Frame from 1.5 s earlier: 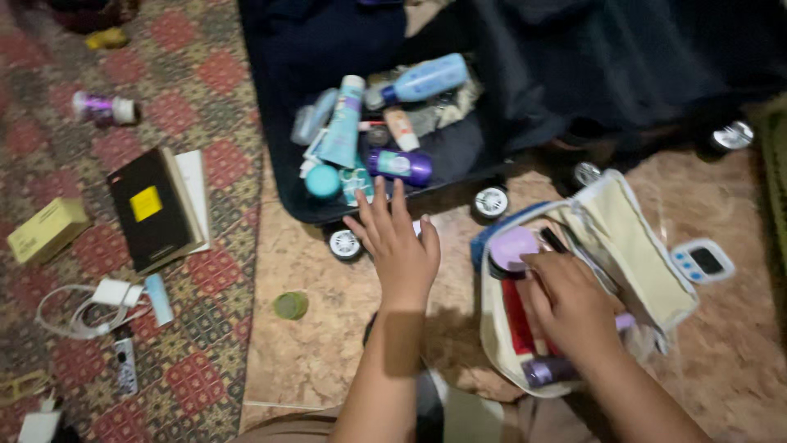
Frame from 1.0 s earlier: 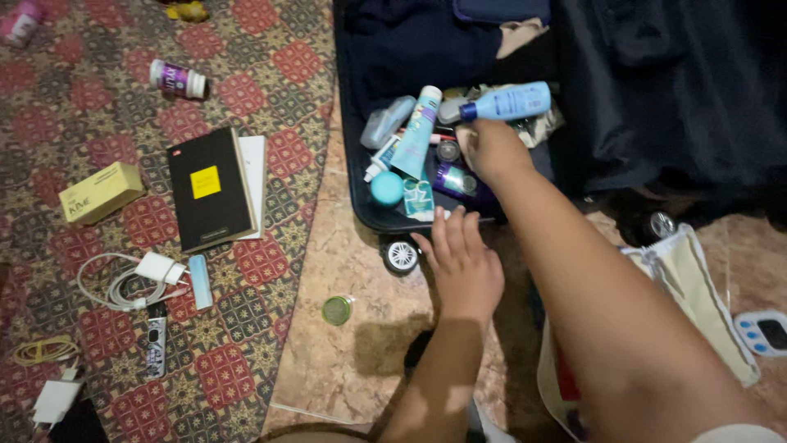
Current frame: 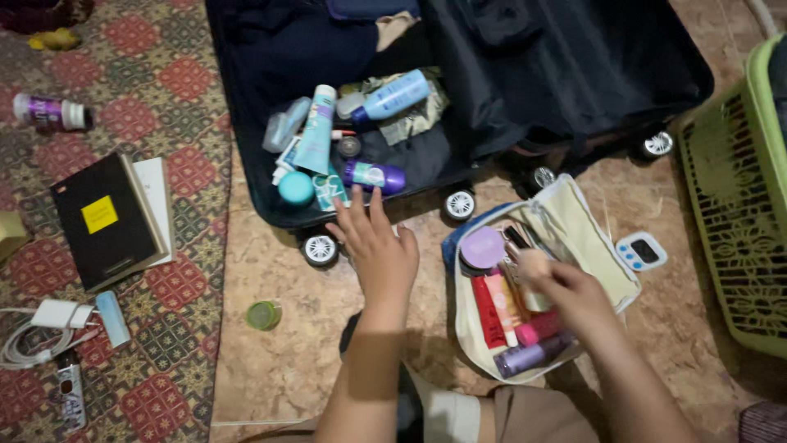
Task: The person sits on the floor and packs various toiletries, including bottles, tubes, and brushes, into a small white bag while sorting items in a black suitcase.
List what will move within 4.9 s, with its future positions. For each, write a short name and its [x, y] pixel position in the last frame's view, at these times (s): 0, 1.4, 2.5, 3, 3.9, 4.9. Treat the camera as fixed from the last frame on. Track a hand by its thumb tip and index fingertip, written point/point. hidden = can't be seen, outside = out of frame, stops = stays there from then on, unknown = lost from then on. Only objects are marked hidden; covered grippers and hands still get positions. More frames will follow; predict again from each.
peach tube with white cap: [534, 281] [500, 246] hidden hidden [501, 252] [501, 252]
small round pot with coral lid: [349, 146] [349, 146] [340, 149] [348, 157] [512, 294] [512, 294]
small black makeup case: hidden hidden hidden hidden [581, 276] [542, 286]
left hand: [402, 227]/[376, 191] [388, 271]/[380, 241] [391, 259]/[381, 222] [397, 260]/[387, 226] [407, 253]/[399, 217] [450, 277]/[460, 252]
right hand: [539, 277]/[536, 270] [506, 251]/[507, 238] [336, 159]/[348, 134] [357, 171]/[359, 147] [564, 272]/[575, 264] [544, 299]/[541, 278]

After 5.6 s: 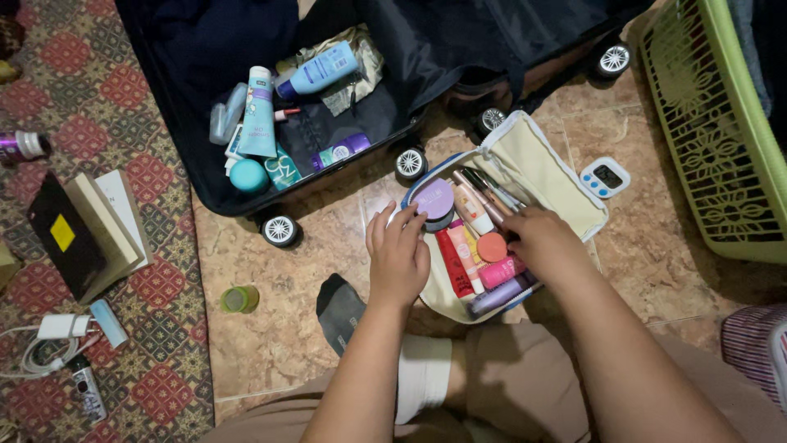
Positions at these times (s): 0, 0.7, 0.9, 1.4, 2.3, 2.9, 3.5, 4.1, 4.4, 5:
teal packet marked 35: [282, 169] [282, 169] [282, 169] [288, 173] [536, 212] [473, 199] [465, 177] [468, 184] [472, 192] [472, 192]
small white bottle with blue label: [235, 145] [235, 145] [235, 145] [235, 145] [235, 145] [235, 145] [235, 145] [235, 145] [235, 145] [232, 169]
left hand: [418, 241]/[423, 215] [419, 240]/[421, 214] [401, 230]/[390, 203] [364, 216]/[310, 199] [375, 223]/[345, 200] [402, 234]/[392, 206] [406, 236]/[396, 210] [377, 225]/[344, 200] [367, 225]/[321, 210] [349, 215]/[315, 197]
right hand: [513, 246]/[506, 232] [522, 242]/[517, 225] [487, 237]/[487, 221] [280, 162]/[285, 153] [525, 213]/[532, 192] [475, 218]/[478, 196] [469, 218]/[464, 184] [464, 221]/[461, 186] [379, 226]/[363, 197] [254, 158]/[237, 148]

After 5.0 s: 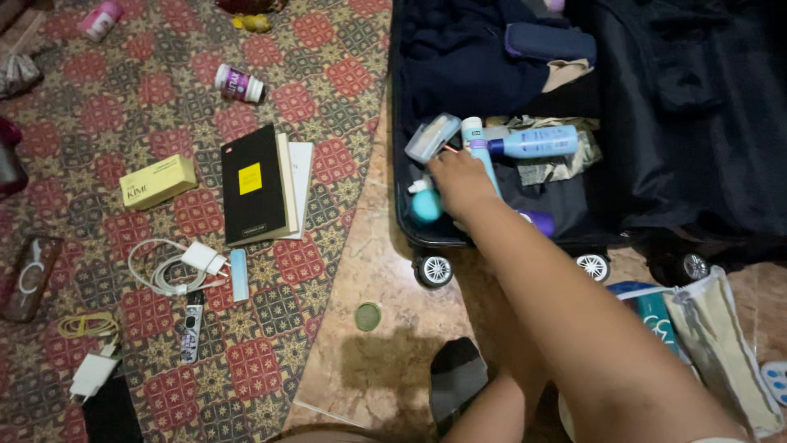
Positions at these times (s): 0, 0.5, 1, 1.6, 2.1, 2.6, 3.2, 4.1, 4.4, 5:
small white bottle with blue label: [422, 186] [498, 160] [676, 344] [591, 371] [587, 374] stops
small white tube: [475, 226] [475, 226] [475, 226] [475, 226] [475, 226] [475, 226] [451, 228] [633, 395] [604, 422] [602, 421]
white and blue toiletry bag: [664, 357] [664, 357] [664, 357] [672, 380] [689, 387] [682, 377] [682, 377] [707, 397] [700, 391] [684, 388]
left hand: [545, 292]/[508, 255] [538, 300]/[510, 261] [553, 302]/[546, 282] [589, 395]/[576, 412] [584, 384]/[591, 403] [520, 287]/[507, 265] [514, 286]/[495, 253] [588, 352]/[560, 365] [584, 422]/[579, 426] [566, 400]/[558, 410]
right hand: [445, 185]/[432, 168] [483, 176]/[493, 148] [663, 356]/[682, 326] [603, 379]/[605, 351] [635, 367]/[627, 350] [566, 289]/[571, 260] [462, 238]/[457, 227] [651, 402]/[647, 377] [608, 419]/[604, 399] [609, 403]/[609, 399]

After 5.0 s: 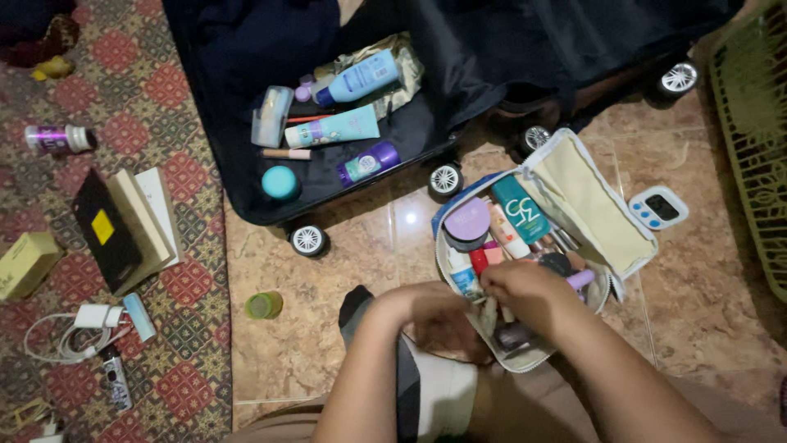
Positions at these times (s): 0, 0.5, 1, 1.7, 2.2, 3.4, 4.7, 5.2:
eyelash curler with black handles: hidden hidden [377, 108] [546, 251] [481, 267] stops
white and blue toiletry bag: [531, 255] [510, 254] [510, 254] [510, 254] [521, 258] [519, 259] [522, 262] [519, 249]
left hand: [463, 303]/[464, 314] [374, 228]/[350, 199] [381, 227]/[352, 191] [405, 226]/[395, 213] [457, 274]/[454, 291] [440, 263]/[456, 280] [453, 289]/[457, 275] [455, 280]/[454, 274]
right hand: [486, 293]/[487, 288] [425, 184]/[424, 163] [387, 119]/[390, 113] [553, 274]/[543, 260] [492, 293]/[494, 283] [477, 219]/[473, 193] [535, 186]/[550, 178] [507, 187]/[526, 156]

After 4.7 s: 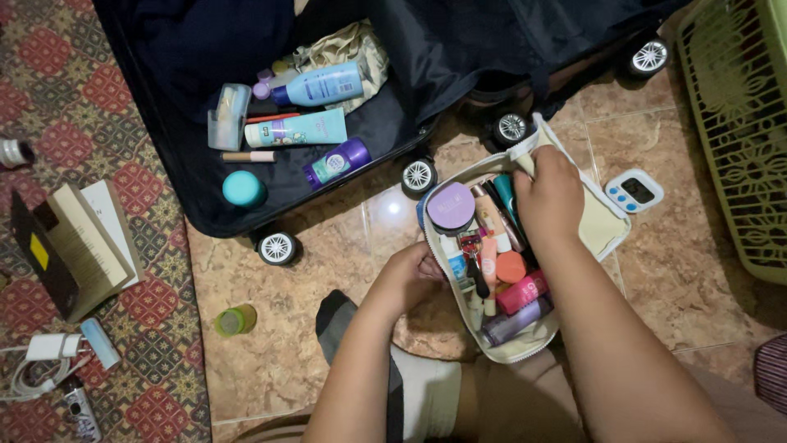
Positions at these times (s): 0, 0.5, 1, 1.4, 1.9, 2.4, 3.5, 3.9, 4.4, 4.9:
light blue bottle with dark blue cap: [320, 86] [320, 86] [307, 70] [358, 119] stops
small clear bottle with lilac cap: [266, 90] [266, 90] [266, 90] [265, 92] [309, 108] [371, 147] hidden hidden hidden hidden
white and blue toiletry bag: [509, 250] [504, 235] stops
left hand: [441, 281]/[444, 267] [442, 272]/[441, 266] [364, 222]/[326, 192] [368, 220]/[343, 200] [367, 219]/[336, 192] [366, 217]/[334, 190] [404, 231]/[399, 207] [415, 235]/[412, 211] [409, 230]/[404, 206] [318, 204]/[290, 177]
right hand: [519, 171]/[534, 162] [491, 175]/[508, 142] [285, 94]/[272, 85] [277, 117]/[252, 76] [322, 127]/[321, 100] [382, 134]/[377, 126] [486, 182]/[482, 167] [479, 188]/[475, 155] [495, 189]/[485, 158] [320, 155]/[310, 131]

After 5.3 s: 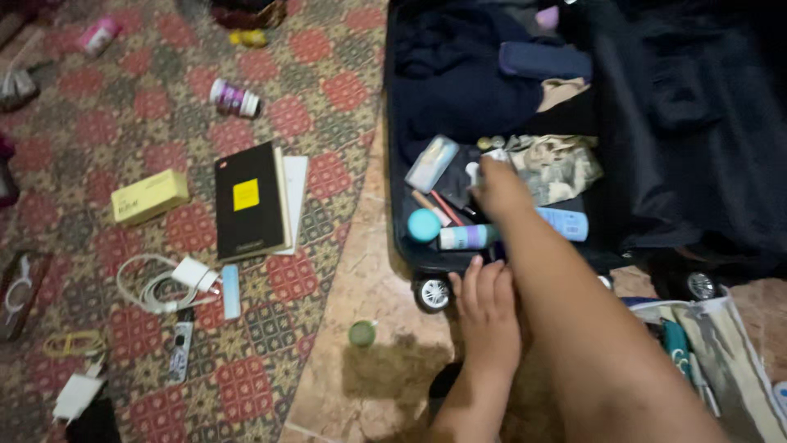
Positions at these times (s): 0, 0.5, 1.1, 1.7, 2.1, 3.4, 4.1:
lilac and white contact lens case: [473, 172] [736, 330] [692, 328] [675, 327] hidden hidden [712, 326]
yellow and grey contact lens case: [491, 143] [491, 143] [491, 143] [491, 143] [491, 143] [777, 388] [717, 344]
left hand: [508, 288]/[505, 266] [537, 298]/[520, 262] [602, 366]/[606, 334] [602, 360]/[608, 331] [564, 333]/[551, 292] [562, 319]/[550, 279] [579, 325]/[567, 284]
right hand: [472, 187]/[481, 171] [744, 338]/[744, 322] [709, 346]/[710, 328] [699, 345]/[697, 322] [640, 317]/[643, 291] [764, 381]/outside [730, 376]/[741, 338]

